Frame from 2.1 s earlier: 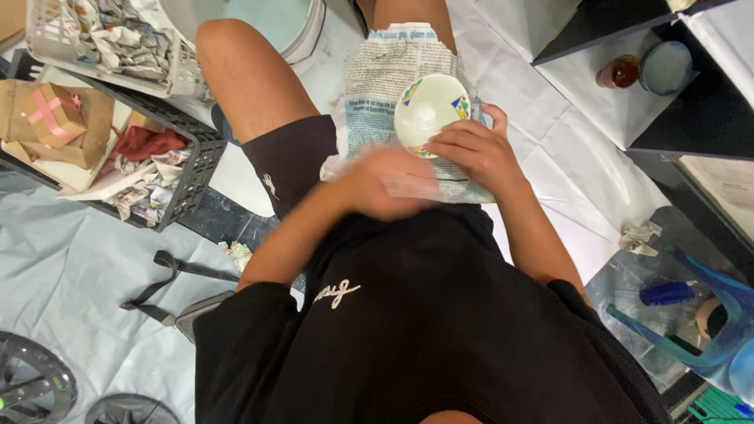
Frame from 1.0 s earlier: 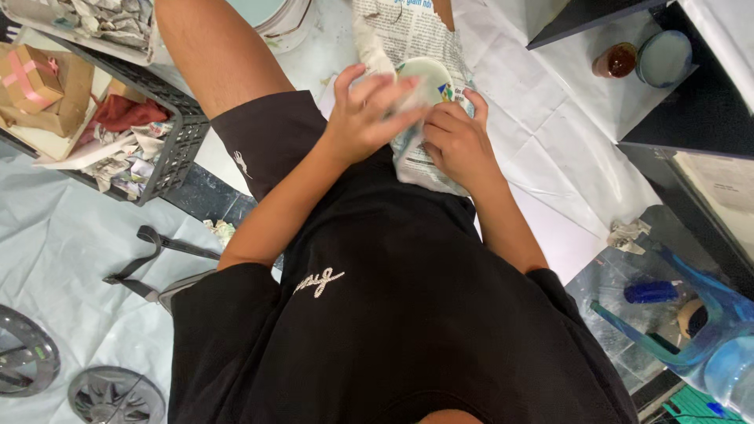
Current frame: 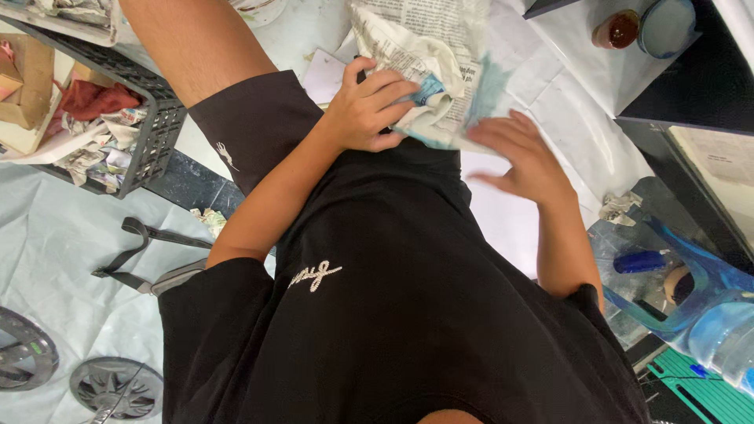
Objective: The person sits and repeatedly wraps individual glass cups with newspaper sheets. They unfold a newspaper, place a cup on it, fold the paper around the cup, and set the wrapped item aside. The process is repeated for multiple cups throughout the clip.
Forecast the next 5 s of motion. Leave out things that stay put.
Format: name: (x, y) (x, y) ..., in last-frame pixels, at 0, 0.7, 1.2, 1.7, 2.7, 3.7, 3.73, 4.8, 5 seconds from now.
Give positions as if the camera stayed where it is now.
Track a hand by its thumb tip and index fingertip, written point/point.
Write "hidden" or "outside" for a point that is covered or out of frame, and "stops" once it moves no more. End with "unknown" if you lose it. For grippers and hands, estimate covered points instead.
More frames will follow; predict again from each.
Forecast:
newspaper sheet with blue print: (424, 68) (401, 49) (397, 71) (431, 79) (422, 101) (421, 82) (419, 80) outside outside
left hand: (402, 130)/(405, 108) (399, 129)/(395, 118) (383, 54)/(379, 43) (413, 119)/(431, 97) (407, 93)/(405, 58) (395, 79)/(407, 50) (396, 78)/(405, 51) (399, 30)/outside (404, 30)/outside
right hand: (470, 178)/(473, 140) (414, 92)/(421, 46) (406, 100)/(443, 20) (430, 90)/(454, 36) (435, 88)/(438, 76) (408, 142)/(389, 111) (408, 135)/(385, 110) outside outside

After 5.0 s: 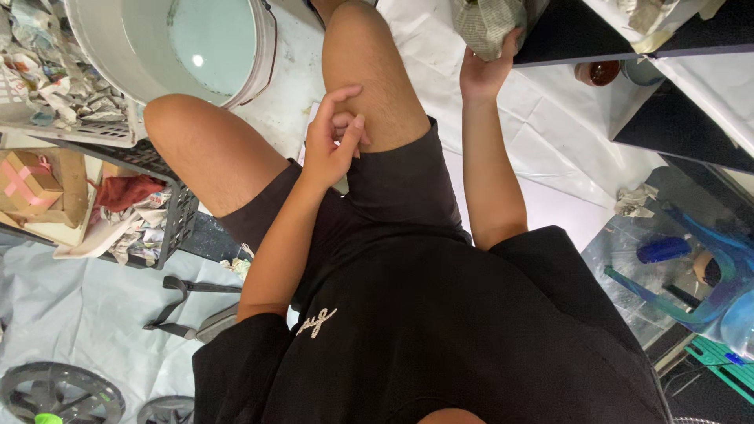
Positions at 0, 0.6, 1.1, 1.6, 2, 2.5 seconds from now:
newspaper sheet with blue print: (489, 24) (470, 7) hidden hidden hidden hidden
left hand: (360, 120)/(357, 89) (356, 126)/(351, 97) (204, 193)/(200, 177) (107, 180)/(108, 171) (120, 136)/(98, 125) (111, 133)/(115, 138)
right hand: (519, 30)/(508, 13) (502, 34)/(501, 26) (285, 64)/(294, 19) (107, 169)/(50, 150) (88, 165)/(47, 145) (93, 165)/(60, 149)

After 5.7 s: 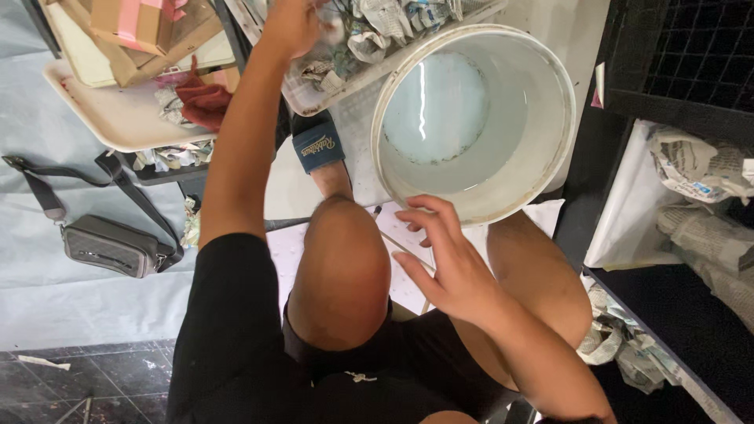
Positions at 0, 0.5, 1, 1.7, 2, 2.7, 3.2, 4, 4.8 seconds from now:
torn newspaper sheet with green patch: hidden hidden hidden (285, 9) (243, 2) (525, 414) outside (558, 420) outside
right hand: (398, 259)/(402, 214) (406, 251)/(414, 202) (386, 250)/(395, 198) (369, 272)/(373, 224) (377, 268)/(383, 226) (533, 406)/(552, 380) outside outside unknown

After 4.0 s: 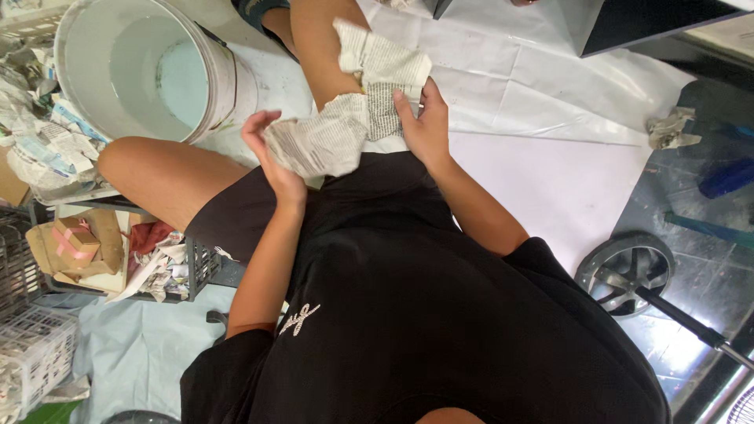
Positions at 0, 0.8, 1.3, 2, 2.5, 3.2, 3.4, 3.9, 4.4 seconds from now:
small brown cup: hidden hidden (433, 149) (382, 143) (383, 129) hidden hidden hidden hidden
torn newspaper sheet with green patch: (351, 108) (365, 107) (341, 136) (324, 155) (340, 110) (366, 105) (357, 100) (328, 130) (360, 141)
left hand: (286, 138)/(276, 113) (340, 162)/(329, 125) (330, 163)/(322, 129) (306, 162)/(294, 132) (306, 157)/(300, 130) (359, 159)/(354, 133) (360, 156)/(352, 137) (338, 155)/(330, 139) (338, 143)/(333, 116)

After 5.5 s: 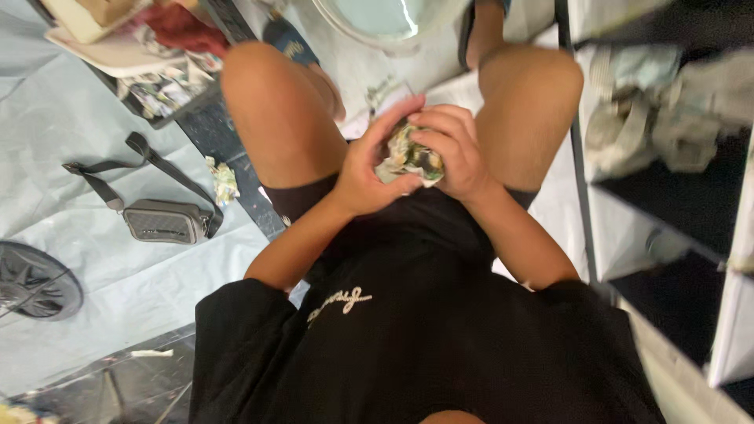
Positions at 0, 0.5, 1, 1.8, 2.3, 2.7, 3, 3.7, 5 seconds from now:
torn newspaper sheet with green patch: (410, 153) (349, 79) outside outside outside outside outside outside hidden
small newspaper strip: hidden hidden hidden hidden hidden hidden hidden outside (437, 143)
left hand: (416, 179)/(414, 106) (366, 108)/(350, 25) (472, 46)/outside (462, 51)/outside outside outside outside outside (438, 91)/(439, 86)
right hand: (407, 155)/(416, 132) (361, 117)/(342, 47) outside outside outside (319, 41)/outside (314, 1)/outside (308, 21)/outside (441, 180)/(441, 177)

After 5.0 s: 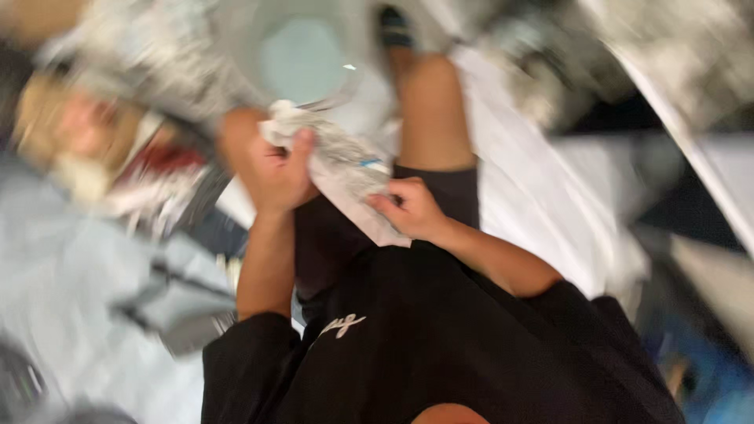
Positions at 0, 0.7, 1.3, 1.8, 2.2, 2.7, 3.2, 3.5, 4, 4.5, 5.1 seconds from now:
small newspaper strip: (342, 171) (479, 178) (487, 174) (469, 157) (473, 221) (475, 216) (461, 211) (464, 216) (478, 161) (478, 165) (536, 189)
white dish with blue rim: (650, 170) (650, 170) (631, 181) (563, 219) (476, 178) (481, 169) (482, 167) (483, 170) (486, 163) (491, 168) (540, 181)
left hand: (308, 131)/(310, 128) (499, 143)/(494, 145) (496, 139)/(500, 143) (480, 131)/(487, 125) (471, 124)/(475, 115) (471, 189)/(484, 165) (460, 174)/(484, 148) (462, 175)/(487, 154) (461, 179)/(484, 150) (460, 179)/(486, 171) (551, 181)/(555, 170)
right hand: (369, 201)/(370, 199) (625, 198)/(612, 191) (638, 184)/(624, 193) (580, 209)/(555, 198) (492, 175)/(483, 181) (501, 180)/(502, 176) (477, 216)/(464, 215) (474, 233)/(478, 229) (475, 169)/(485, 166) (486, 169)/(498, 157) (530, 199)/(540, 182)

